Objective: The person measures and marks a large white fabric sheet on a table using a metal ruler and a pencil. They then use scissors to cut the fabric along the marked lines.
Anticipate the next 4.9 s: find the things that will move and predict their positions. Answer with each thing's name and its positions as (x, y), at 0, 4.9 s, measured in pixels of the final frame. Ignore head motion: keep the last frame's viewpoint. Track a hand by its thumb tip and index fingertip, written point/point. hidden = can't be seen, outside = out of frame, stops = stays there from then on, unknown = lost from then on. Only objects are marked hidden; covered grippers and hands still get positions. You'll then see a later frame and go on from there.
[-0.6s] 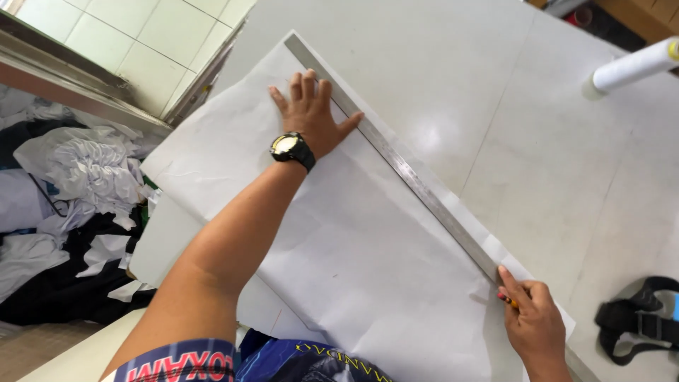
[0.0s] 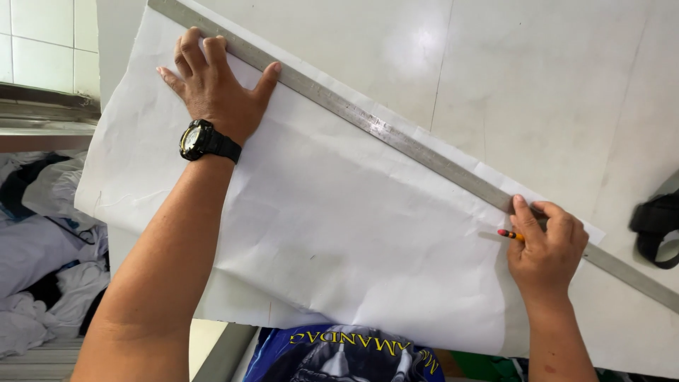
long metal ruler: (419, 152) (442, 154)
yellow pencil: (519, 236) (592, 261)
right hand: (531, 221)/(518, 200) (588, 238)/(587, 249)

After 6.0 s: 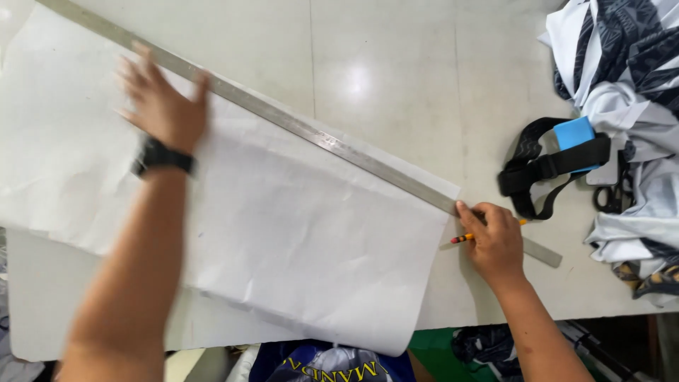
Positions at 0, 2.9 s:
long metal ruler: (313, 135) (321, 173)
yellow pencil: (483, 232) (460, 291)
right hand: (472, 220)/(459, 203) (432, 282)/(430, 267)

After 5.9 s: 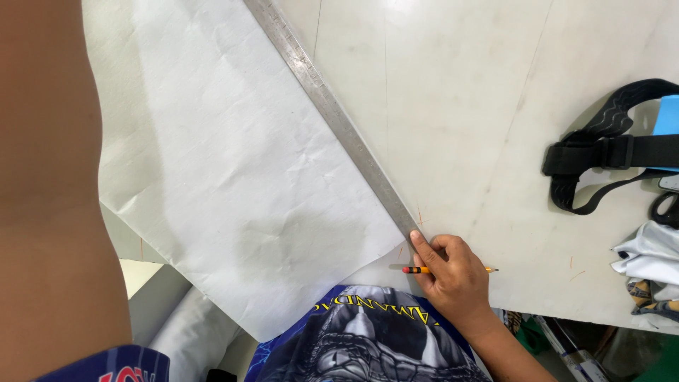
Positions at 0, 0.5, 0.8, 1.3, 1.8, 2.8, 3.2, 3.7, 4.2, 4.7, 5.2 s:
long metal ruler: (302, 69) (298, 60) (293, 55) (280, 25) outside (268, 3) (270, 15) (289, 45) (312, 87) (314, 93) (318, 98)
yellow pencil: (446, 270) (443, 276) (446, 274) outside outside outside (405, 173) (345, 157) (387, 168) (395, 106) (412, 144)
right hand: (422, 252)/(416, 232) (424, 262)/(415, 238) (427, 259)/(423, 234) outside outside outside (405, 199)/(396, 167) (360, 185)/(338, 169) (392, 172)/(372, 153) (412, 98)/(378, 98) (420, 139)/(392, 141)

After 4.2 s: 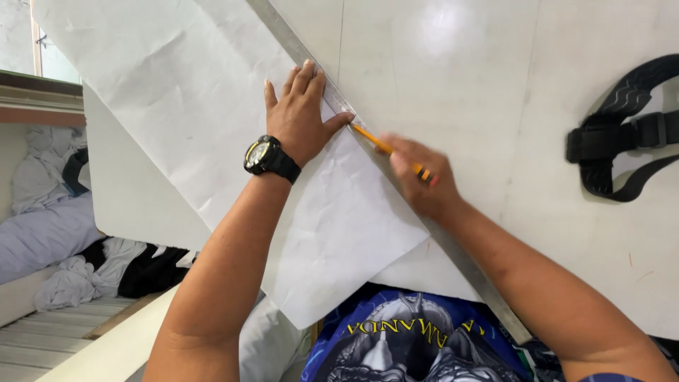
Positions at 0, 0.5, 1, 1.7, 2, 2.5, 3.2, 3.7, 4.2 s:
long metal ruler: (334, 101) (338, 106) (341, 111) (348, 118) (357, 124) stops
yellow pencil: (393, 154) (392, 99) (408, 128) (509, 277) (495, 289) (495, 289) (497, 286) (502, 300) (395, 218)
left hand: (351, 116)/(322, 75) (353, 125)/(319, 73) (354, 125)/(320, 73) (353, 123)/(323, 79) (355, 122)/(325, 79) (356, 122)/(327, 90) (359, 128)/(326, 79) (363, 131)/(325, 66) (366, 130)/(329, 89)
right hand: (396, 155)/(380, 143) (402, 89)/(379, 96) (412, 121)/(393, 129) (496, 265)/(483, 247) (465, 272)/(470, 249) (468, 272)/(468, 251) (468, 273)/(462, 249) (488, 271)/(480, 249) (392, 232)/(384, 214)

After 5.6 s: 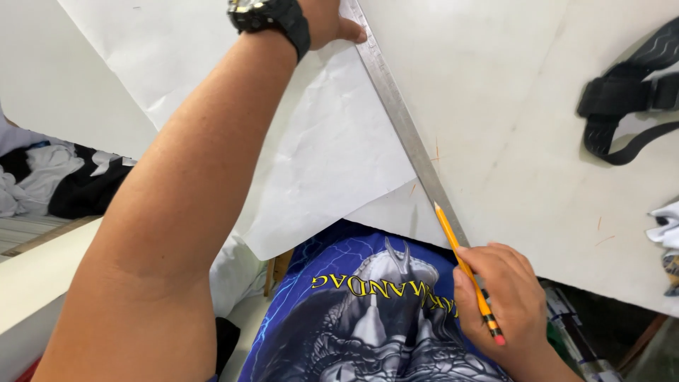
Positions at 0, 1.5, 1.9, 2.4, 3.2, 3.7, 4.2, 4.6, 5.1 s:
long metal ruler: (358, 27) (372, 30) outside (352, 6) outside outside outside stops
yellow pencil: (467, 272) hidden (437, 64) (408, 138) (407, 130) stops
left hand: (367, 37)/(332, 14) (384, 44)/outside (382, 42)/outside (370, 35)/outside outside outside outside outside outside
right hand: (456, 270)/(451, 258) outside (446, 127)/(436, 120) (419, 174)/(400, 158) stops

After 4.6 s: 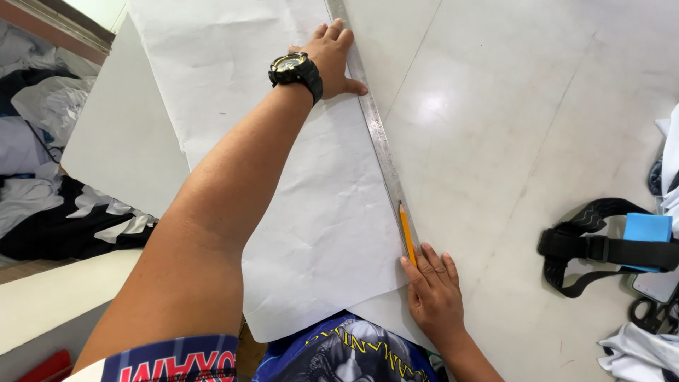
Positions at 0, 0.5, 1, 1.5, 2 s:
long metal ruler: (375, 127) (374, 126) (372, 121) (369, 106) (370, 112)
yellow pencil: (408, 239) (407, 239) (400, 232) (340, 137) (391, 174)
right hand: (416, 276)/(403, 260) (415, 277)/(402, 260) (396, 265)/(390, 250) (347, 172)/(337, 157) (393, 213)/(383, 193)

